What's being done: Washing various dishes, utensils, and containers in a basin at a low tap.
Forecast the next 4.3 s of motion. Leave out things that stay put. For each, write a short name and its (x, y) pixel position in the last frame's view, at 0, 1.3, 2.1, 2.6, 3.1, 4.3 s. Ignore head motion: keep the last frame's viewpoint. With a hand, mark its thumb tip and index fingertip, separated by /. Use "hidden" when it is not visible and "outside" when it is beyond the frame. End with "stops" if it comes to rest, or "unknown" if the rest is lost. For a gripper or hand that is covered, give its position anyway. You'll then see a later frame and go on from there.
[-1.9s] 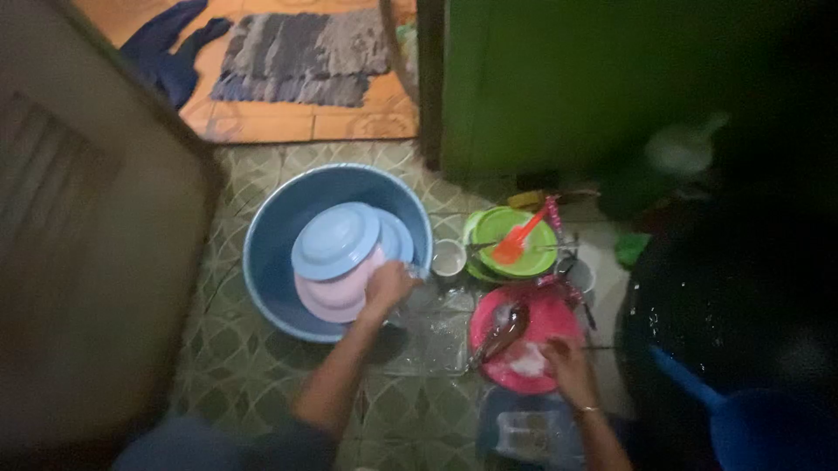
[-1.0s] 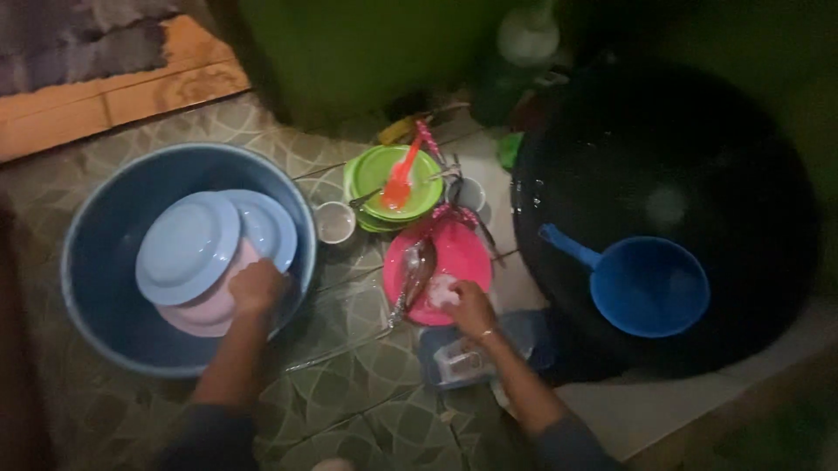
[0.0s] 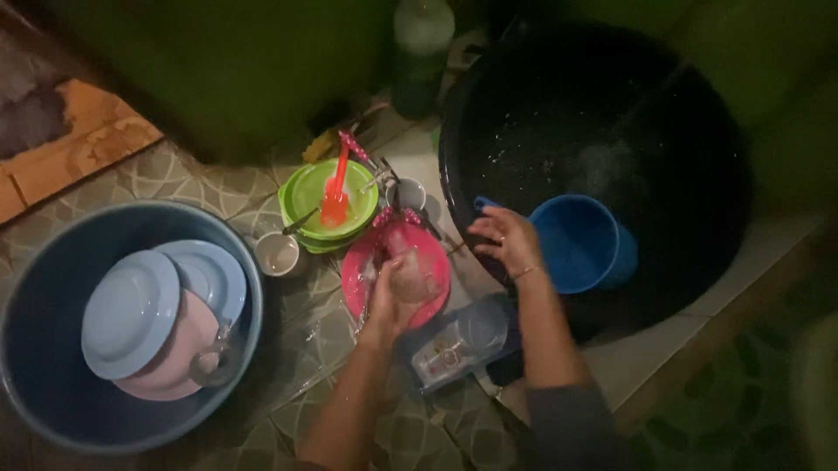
small clear glass cup: (411, 281) (431, 256) (430, 239) (424, 249) (415, 239) (235, 313)
left hand: (395, 260)/(416, 254) (417, 227)/(440, 229) (410, 221)/(425, 229) (406, 217)/(411, 220) (397, 225)/(409, 215) (231, 325)/(220, 301)
right hand: (501, 210)/(487, 212) (436, 266)/(429, 261) (460, 208)/(441, 210) (533, 206)/(527, 205) (415, 226)/(413, 211) (255, 317)/(269, 297)

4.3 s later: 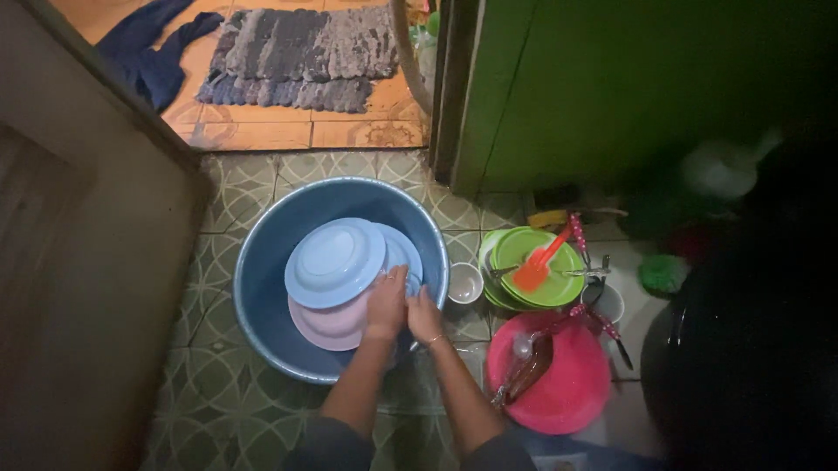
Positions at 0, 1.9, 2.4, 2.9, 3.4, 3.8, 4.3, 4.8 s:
small clear glass cup: (407, 284) (453, 305) stops
white mug with orange print: (462, 283) (517, 363) (580, 343) (577, 348) (560, 339) (584, 343) (582, 340) (562, 329)
left hand: (400, 291)/(404, 267) (527, 366)/(512, 338) (565, 320)/(593, 328) (564, 325)/(590, 332) (587, 338)/(570, 311) (601, 323)/(596, 320) (576, 315)/(606, 330) (563, 317)/(572, 310)
right hand: (412, 295)/(425, 286) (639, 374)/(636, 366) (723, 356)/(707, 356) (695, 354)/(671, 354) (611, 316)/(596, 330) (683, 342)/(660, 345) (630, 351)/(609, 351) (723, 330)/(725, 335)

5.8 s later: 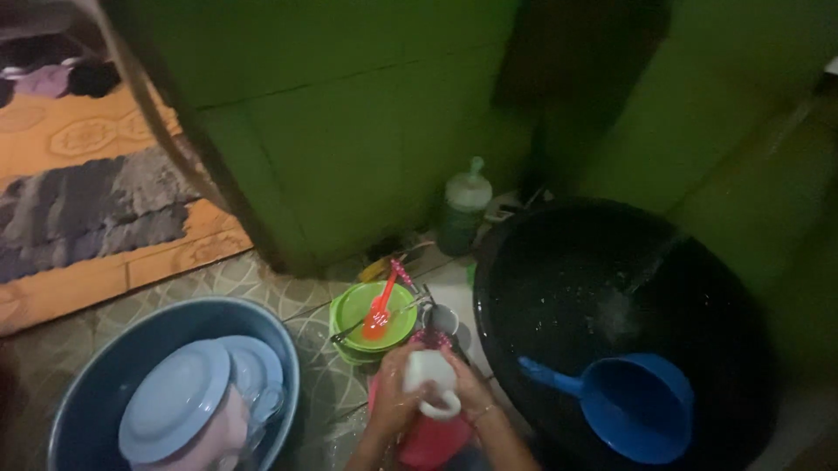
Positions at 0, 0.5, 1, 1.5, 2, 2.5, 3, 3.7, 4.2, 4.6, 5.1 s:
white mug with orange print: (429, 377) (343, 402) (240, 372) (268, 362) (263, 377) stops
bunch of metal spoons and forks, some with pink handles: (437, 342) (437, 342) (437, 342) (437, 342) (437, 342) (435, 323) (435, 327) (436, 337) (427, 337) (430, 369) (426, 428)
brown wooden rice paddle with metal spoons: (399, 403) (399, 403) (399, 403) (399, 403) (400, 395) (410, 401) (405, 416) (383, 405) (398, 426) (402, 385) (395, 408)
left hand: (421, 381)/(413, 347) (372, 424)/(353, 376) (271, 377)/(233, 349) (287, 379)/(267, 337) (368, 408)/(366, 393) (412, 399)/(408, 407) (419, 424)/(420, 432) (397, 405)/(401, 402) (413, 416)/(422, 423) (412, 372)/(433, 377) (421, 431)/(426, 437)
right hand: (442, 354)/(425, 361) (409, 386)/(393, 391) (292, 418)/(298, 377) (351, 399)/(354, 386) (387, 436)/(397, 407) (430, 323)/(453, 312) (426, 341)/(433, 316) (443, 341)/(434, 327) (428, 328)/(425, 323) (431, 396)/(429, 373) (472, 419)/(465, 401)

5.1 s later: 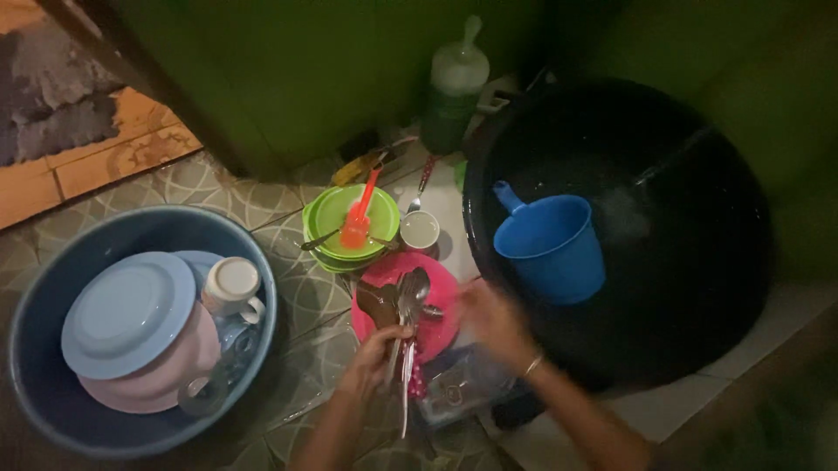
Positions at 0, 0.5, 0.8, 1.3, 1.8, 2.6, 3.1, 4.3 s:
bunch of metal spoons and forks, some with pink handles: (411, 327) (433, 318) (444, 305) (427, 282) (440, 320) (422, 300) (424, 310) (429, 304)
brown wooden rice paddle with metal spoons: (380, 311) (409, 302) (417, 287) (401, 285) (380, 313) (385, 303) stops
left hand: (407, 330)/(411, 335) (438, 321)/(446, 318) (448, 303)/(446, 309) (412, 282)/(428, 285) (394, 311)/(388, 300) (433, 312)/(436, 314) (439, 308)/(438, 311) (440, 300)/(448, 308)
right hand: (461, 317)/(452, 301) (539, 247)/(518, 255) (534, 238)/(527, 239) (429, 291)/(437, 266) (447, 299)/(440, 299) (443, 278)/(449, 278) (522, 238)/(504, 238) (537, 230)/(522, 231)

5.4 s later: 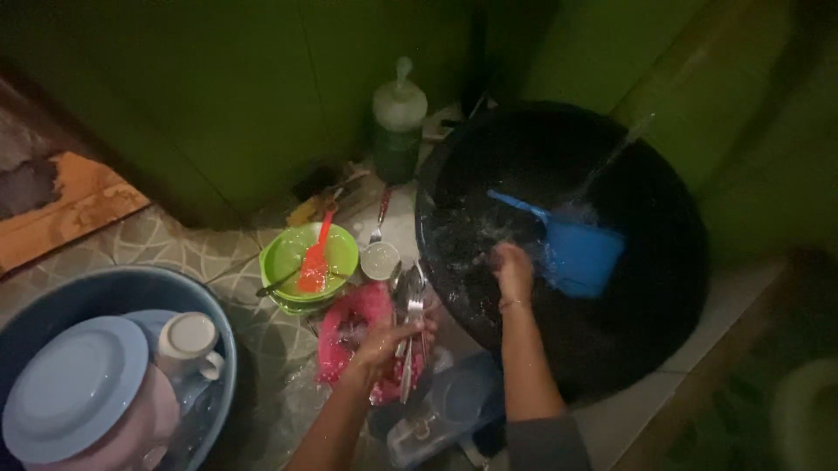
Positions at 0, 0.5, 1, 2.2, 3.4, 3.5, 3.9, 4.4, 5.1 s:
bunch of metal spoons and forks, some with pink handles: (410, 324) (400, 333) (393, 318) (363, 293) (172, 309) (173, 307) (177, 309) (217, 306) (216, 305)
brown wooden rice paddle with metal spoons: (352, 330) (352, 330) (352, 330) (352, 330) (352, 330) (352, 330) (352, 330) (352, 330) (368, 344)
large blue plastic basin: (105, 389) (105, 389) (105, 389) (105, 389) (87, 430) (97, 422) (116, 407) (102, 403) (128, 376)
left hand: (421, 322)/(427, 320) (411, 353)/(417, 344) (408, 305)/(410, 315) (358, 308)/(350, 306) (274, 419)/(262, 390) (277, 417)/(265, 389) (283, 415)/(273, 390) (267, 421)/(260, 389) (329, 415)/(316, 385)
right hand: (494, 248)/(485, 246) (399, 283)/(399, 264) (498, 238)/(484, 240) (380, 335)/(385, 313) (225, 313)/(229, 304) (225, 314)/(230, 304) (238, 330)/(223, 291) (253, 324)/(244, 301) (367, 368)/(384, 341)

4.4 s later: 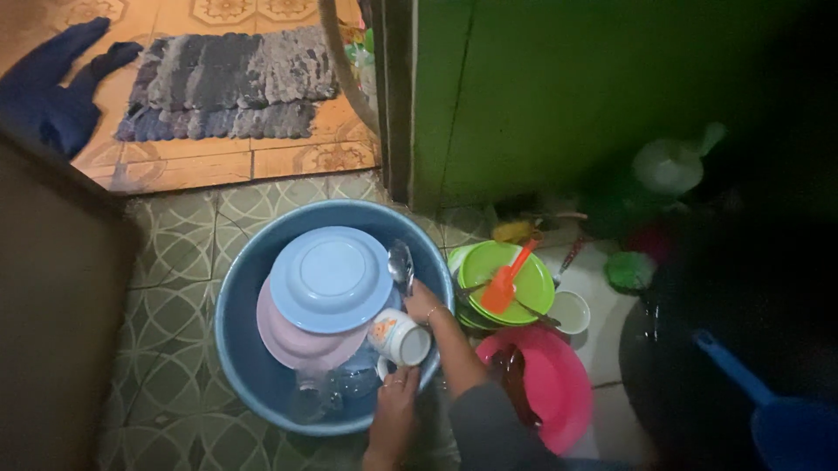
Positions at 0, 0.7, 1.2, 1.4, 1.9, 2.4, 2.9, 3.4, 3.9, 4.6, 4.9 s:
bunch of metal spoons and forks, some with pink handles: (402, 271) (442, 280) stops
brown wooden rice paddle with metal spoons: (512, 377) (514, 376) (538, 384) (529, 376) (514, 370) (577, 389) (574, 392) (577, 397) (574, 394) (567, 385) (587, 390)
large blue plastic basin: (335, 318) (367, 308) stops
left hand: (409, 399)/(414, 366) (469, 428)/(472, 393) (488, 415)/(486, 410) (494, 394)/(486, 391) (521, 382)/(528, 400) (574, 412)/(578, 393) (572, 415)/(582, 376) (582, 417)/(573, 376) (577, 408)/(575, 374) (568, 368)/(572, 365) (593, 405)/(598, 368)
right hand: (407, 298)/(407, 273) (501, 398)/(527, 381) (521, 405)/(524, 397) (513, 400)/(525, 386) (500, 407)/(512, 386) (715, 360)/(695, 365) (687, 334)/(658, 331) (681, 332)/(648, 336) (690, 351)/(670, 353) (691, 353)/(668, 348) (680, 350)/(661, 335)

